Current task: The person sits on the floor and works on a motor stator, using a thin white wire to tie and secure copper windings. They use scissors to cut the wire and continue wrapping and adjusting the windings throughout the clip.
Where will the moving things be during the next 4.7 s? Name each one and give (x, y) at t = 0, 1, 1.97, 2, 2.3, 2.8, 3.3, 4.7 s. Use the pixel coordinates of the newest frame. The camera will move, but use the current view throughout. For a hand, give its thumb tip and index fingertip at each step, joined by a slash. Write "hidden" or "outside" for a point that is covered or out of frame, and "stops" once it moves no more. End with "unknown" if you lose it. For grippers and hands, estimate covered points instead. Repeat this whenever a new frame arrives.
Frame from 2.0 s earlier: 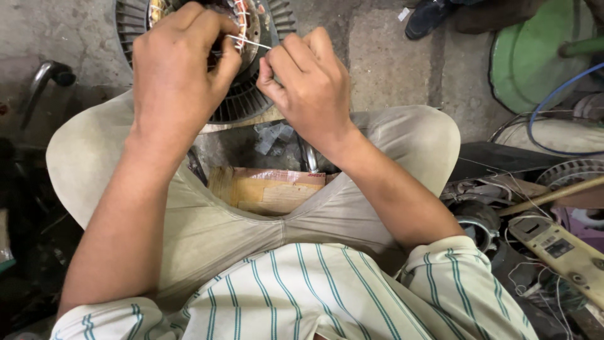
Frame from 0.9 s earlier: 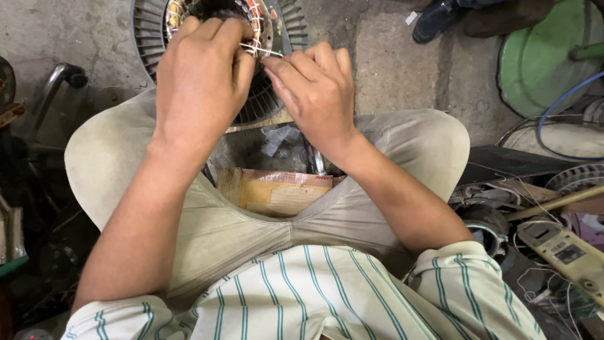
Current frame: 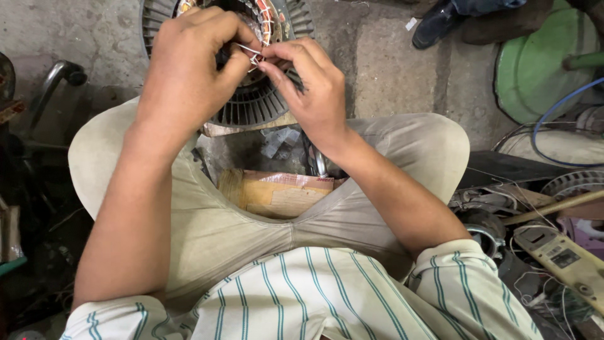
thin white tying wire: (253, 54) (255, 47) (263, 46) (263, 48) (267, 54) (267, 58) (269, 51) (252, 44)
left hand: (245, 48)/(246, 40) (243, 41)/(235, 17) (255, 46)/(243, 18) (256, 47)/(242, 19) (254, 64)/(248, 44) (252, 67)/(244, 47) (254, 64)/(245, 47) (248, 34)/(239, 29)
right hand: (261, 68)/(267, 51) (278, 47)/(282, 49) (285, 59)/(295, 57) (289, 59)/(298, 57) (292, 50)/(303, 57) (281, 63)/(288, 62) (288, 42)/(298, 39) (288, 96)/(287, 85)

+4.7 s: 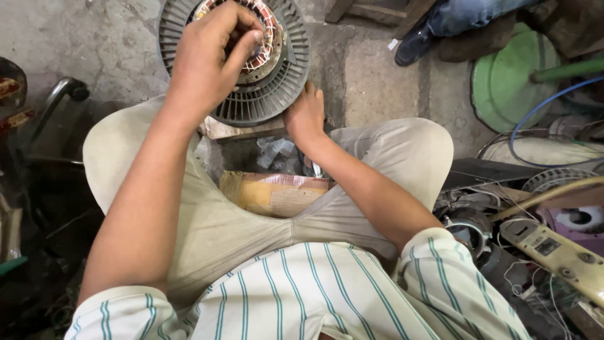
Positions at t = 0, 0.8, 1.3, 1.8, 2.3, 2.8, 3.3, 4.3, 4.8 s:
red-handled scissors: hidden (357, 109) (306, 178) (268, 150) (266, 107) (266, 109) (331, 162) hidden hidden
thin white tying wire: (258, 45) (243, 41) (252, 52) (257, 55) (256, 45) (252, 25) (222, 84) (268, 28) (282, 38)
left hand: (254, 37)/(247, 33) (235, 26)/(233, 27) (242, 33)/(240, 33) (247, 31)/(244, 30) (247, 29)/(245, 29) (240, 19)/(236, 17) (217, 39)/(205, 30) outside (264, 7)/outside
right hand: (286, 105)/(285, 95) (337, 122)/(341, 111) (321, 196)/(284, 175) (302, 163)/(253, 160) (306, 111)/(255, 121) (295, 116)/(254, 126) (310, 153)/(318, 138) (282, 132)/(288, 121) (293, 145)/(300, 143)

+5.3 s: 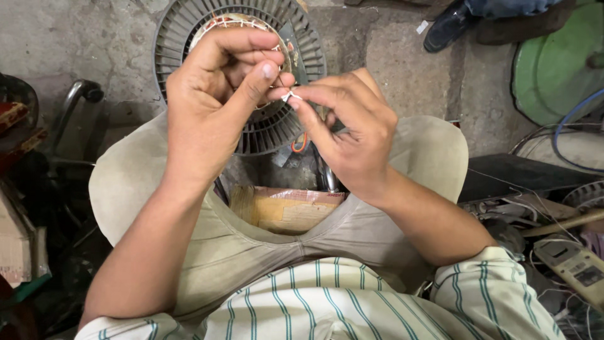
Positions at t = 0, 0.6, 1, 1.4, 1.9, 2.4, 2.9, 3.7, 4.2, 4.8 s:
thin white tying wire: (289, 95) (292, 90) (299, 99) (299, 103) (302, 91) (308, 91) (308, 93) (308, 107) (305, 90) (302, 87)
left hand: (270, 66)/(271, 41) (262, 72)/(264, 58) (288, 105)/(281, 91) (289, 104)/(285, 94) (290, 100)/(286, 89) (288, 107)/(289, 99) (288, 120)/(295, 100) (292, 106)/(287, 104) (292, 96)/(284, 92) (292, 103)/(289, 93)
right hand: (295, 100)/(298, 90) (309, 98)/(309, 89) (314, 92)/(312, 97) (312, 94)/(310, 99) (309, 102)/(318, 98) (307, 100)/(342, 98) (302, 101)/(330, 89) (313, 107)/(329, 88) (307, 96)/(346, 77) (306, 90)/(334, 74)

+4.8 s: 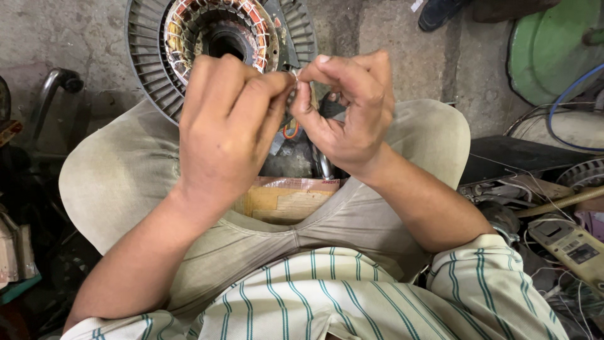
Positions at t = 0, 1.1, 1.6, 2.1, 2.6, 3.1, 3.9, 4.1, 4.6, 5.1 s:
thin white tying wire: (295, 75) (294, 67) (295, 68) (294, 68) (291, 78) (295, 70) (298, 74) (300, 74) (283, 61) (288, 66)
left hand: (285, 92)/(281, 82) (274, 85)/(272, 78) (270, 89)/(278, 77) (271, 96)/(282, 72) (269, 94)/(279, 81) (273, 78)/(275, 68) (276, 95)/(283, 77) (277, 94)/(283, 79) (282, 81)/(270, 78) (288, 88)/(281, 78)
right hand: (300, 77)/(329, 59) (297, 80)/(340, 52) (297, 79)/(332, 57) (292, 77)/(323, 27) (291, 95)/(326, 18) (302, 83)/(360, 23) (296, 80)/(340, 19) (301, 79)/(345, 24) (284, 96)/(295, 87) (296, 83)/(297, 72)

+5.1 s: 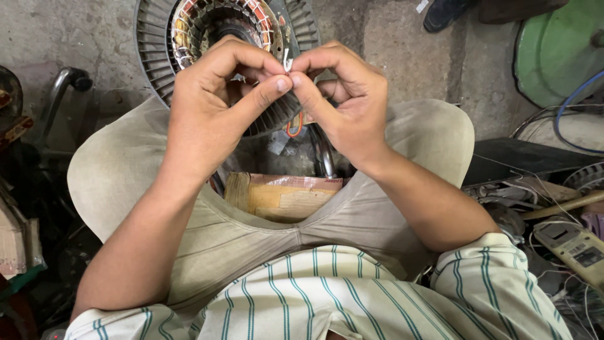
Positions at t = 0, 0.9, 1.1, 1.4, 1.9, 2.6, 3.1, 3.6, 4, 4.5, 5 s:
thin white tying wire: (287, 63) (291, 62) (288, 62) (288, 62) (289, 62) (285, 64) (289, 79) (288, 73) (290, 76) stops
left hand: (287, 84)/(280, 75) (279, 73)/(278, 66) (275, 73)/(252, 63) (283, 75)/(252, 63) (279, 75)/(245, 75) (271, 77)/(239, 70) (274, 78)/(243, 73) (267, 71)/(239, 57) (279, 80)/(254, 75) (282, 76)/(257, 71) (280, 78)/(260, 66)
right hand: (295, 80)/(295, 69) (292, 77)/(291, 62) (293, 78)/(289, 67) (296, 73)/(290, 70) (294, 76)/(293, 71) (296, 73)/(297, 60) (285, 84)/(294, 74) (304, 72)/(300, 41) (295, 70)/(294, 65) (303, 63)/(319, 9) (292, 82)/(339, 10)

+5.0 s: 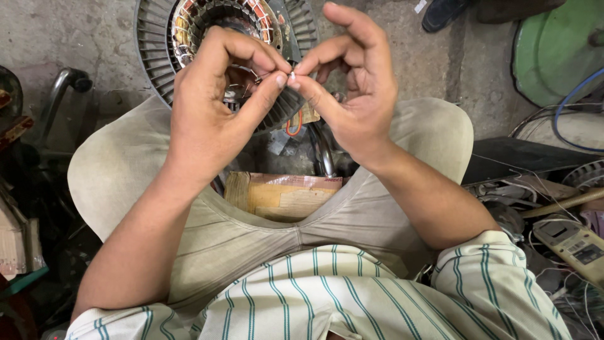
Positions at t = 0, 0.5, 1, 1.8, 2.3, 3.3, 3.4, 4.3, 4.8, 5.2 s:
thin white tying wire: (292, 76) (294, 85) (300, 86) (297, 89) (292, 84) (293, 99) (294, 99) (285, 89) (293, 92) (290, 94)
left hand: (279, 78)/(259, 65) (277, 84)/(254, 71) (287, 87)/(267, 72) (283, 87)/(261, 87) (284, 87)/(263, 88) (292, 107)/(277, 95) (290, 106)/(274, 91) (276, 87)/(244, 65) (284, 92)/(253, 70) (280, 94)/(252, 69)
right hand: (292, 81)/(338, 10) (301, 79)/(329, 61) (320, 69)/(348, 25) (310, 79)/(330, 53) (297, 89)/(333, 43) (292, 105)/(324, 22) (291, 106)/(324, 21) (293, 102)/(332, 31) (291, 102)/(337, 27) (289, 105)/(335, 21)

